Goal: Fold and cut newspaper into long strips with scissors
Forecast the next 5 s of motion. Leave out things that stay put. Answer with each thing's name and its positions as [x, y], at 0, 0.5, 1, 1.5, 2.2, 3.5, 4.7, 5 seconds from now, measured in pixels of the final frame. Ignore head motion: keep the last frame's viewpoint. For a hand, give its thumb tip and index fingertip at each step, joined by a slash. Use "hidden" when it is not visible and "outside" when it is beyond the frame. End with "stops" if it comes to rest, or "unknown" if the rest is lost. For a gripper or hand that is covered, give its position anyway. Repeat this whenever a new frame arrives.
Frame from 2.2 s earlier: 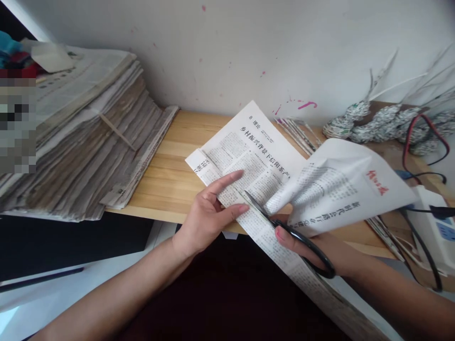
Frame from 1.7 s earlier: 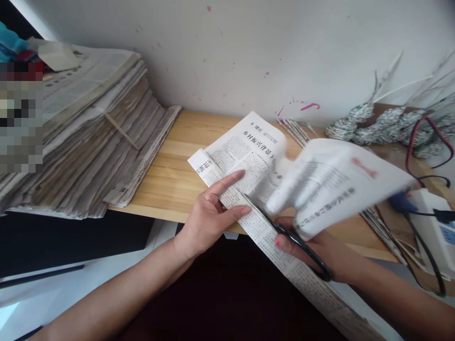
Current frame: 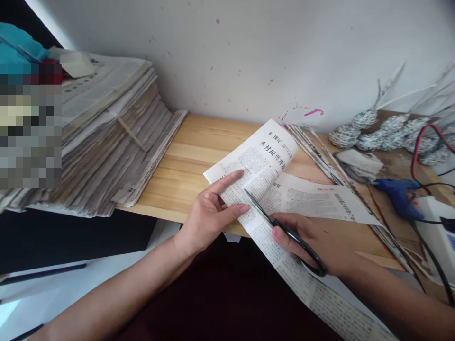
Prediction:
black-handled scissors: [283, 228] [281, 228] [281, 227] [278, 227] [275, 225] [258, 209] [305, 218] [305, 217]
wide newspaper piece with headlines: [284, 186] [279, 189] [282, 189] [283, 191] [284, 191] [282, 184] [273, 188] [273, 188]
narrow newspaper strip: [297, 275] [299, 277] [301, 281] [300, 283] [299, 283] [257, 268] [196, 171] [198, 167]
left hand: [251, 208]/[242, 172] [246, 201]/[239, 171] [246, 205]/[240, 171] [248, 206]/[237, 168] [251, 213]/[235, 167] [241, 211]/[206, 164] [198, 118]/[196, 93] [211, 175]/[200, 143]
right hand: [263, 234]/[274, 243] [266, 242]/[282, 245] [261, 235]/[280, 240] [260, 239]/[281, 241] [260, 232]/[277, 237] [239, 220]/[254, 223] [291, 216]/[300, 232] [290, 214]/[298, 228]

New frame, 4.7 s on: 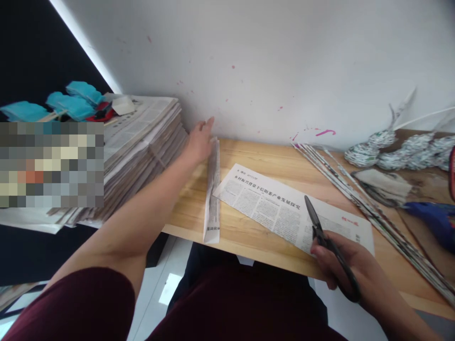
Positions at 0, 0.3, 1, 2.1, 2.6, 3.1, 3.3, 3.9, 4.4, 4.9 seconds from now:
black-handled scissors: [326, 244] [327, 243] [382, 242] [377, 229] stops
wide newspaper piece with headlines: [288, 208] [288, 208] [288, 208] [271, 232] [270, 235] [276, 228] [275, 226] [273, 224] stops
narrow newspaper strip: [213, 191] [214, 190] [207, 174] stops
left hand: [214, 142]/[213, 121] [225, 195]/[216, 164] [220, 199]/[222, 182] [228, 255]/[242, 247] [220, 241]/[231, 238] [224, 231]/[221, 226] [220, 223]/[213, 217] [221, 208]/[211, 205] stops
right hand: [310, 242]/[322, 261] [309, 240]/[319, 256] [378, 251]/[380, 248] [315, 284]/[315, 247] [335, 281]/[315, 258] [353, 254]/[352, 258] [353, 245]/[357, 256] [352, 240]/[361, 257] [353, 239]/[355, 249] [353, 238]/[356, 246]

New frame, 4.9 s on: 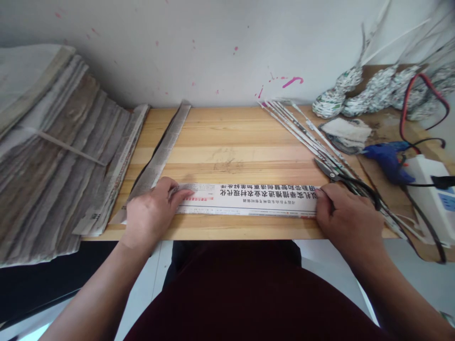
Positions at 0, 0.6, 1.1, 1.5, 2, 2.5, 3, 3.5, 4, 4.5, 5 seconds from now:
left hand: [186, 191]/[172, 191] [188, 189]/[169, 182] [180, 187]/[166, 174] [180, 188]/[168, 175] [180, 187]/[168, 174] [176, 194]/[161, 178] [176, 198]/[170, 179] [176, 215]/[211, 200] [226, 265]/[233, 214] [240, 258]/[237, 215] [250, 260]/[253, 211]
right hand: [320, 193]/[322, 200] [317, 194]/[327, 204] [318, 191]/[325, 202] [319, 192]/[326, 203] [319, 193]/[328, 202] [312, 188]/[323, 196] [311, 187]/[318, 194] [323, 187]/[319, 177] [321, 189]/[312, 183] [323, 189]/[313, 184] [324, 189]/[316, 184]

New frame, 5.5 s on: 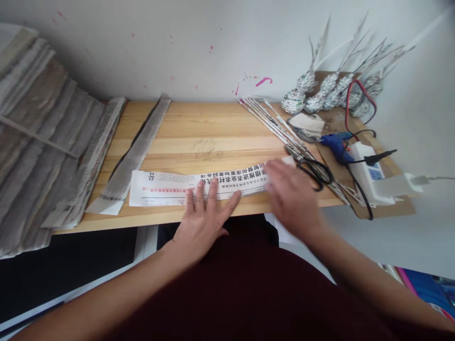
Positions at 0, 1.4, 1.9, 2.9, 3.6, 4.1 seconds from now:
left hand: [224, 232]/[240, 192] [222, 224]/[237, 193] [223, 223]/[238, 193] [171, 221]/[174, 195] [216, 224]/[221, 200] [171, 221]/[170, 194]
right hand: [267, 188]/[260, 167] [274, 185]/[286, 158] [275, 207]/[296, 172] [244, 214]/[250, 177] [223, 241]/[218, 196] [285, 200]/[289, 173]

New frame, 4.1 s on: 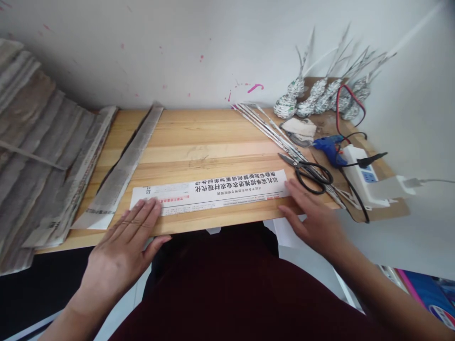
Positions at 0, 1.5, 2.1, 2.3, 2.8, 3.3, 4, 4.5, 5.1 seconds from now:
wide newspaper piece with headlines: [212, 194] [214, 204] [212, 199] [212, 202] [213, 206] [212, 202] [210, 202] [211, 201] [212, 191]
left hand: [165, 233]/[163, 206] [177, 217]/[191, 207] [188, 210]/[198, 206] [179, 214]/[194, 204] [189, 221]/[205, 203] [186, 218]/[203, 207] [186, 217]/[203, 206] [180, 216]/[196, 205] [167, 200]/[159, 202]
right hand: [281, 206]/[285, 178] [266, 208]/[253, 201] [250, 209]/[241, 207] [256, 210]/[246, 206] [241, 217]/[230, 209] [238, 213]/[225, 210] [230, 215]/[218, 211] [239, 215]/[224, 210] [263, 196]/[269, 201]

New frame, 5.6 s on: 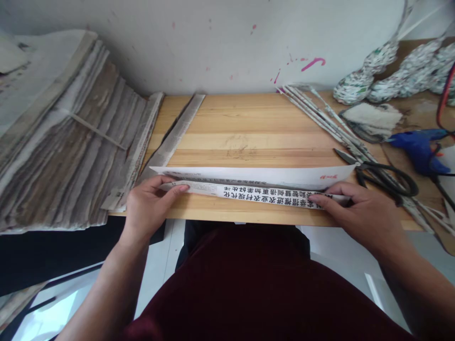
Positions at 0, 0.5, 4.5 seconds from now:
left hand: [186, 186]/[177, 185] [182, 188]/[173, 193] [166, 197]/[172, 193]
right hand: [310, 194]/[322, 199] [313, 194]/[324, 196] [328, 191]/[336, 193]

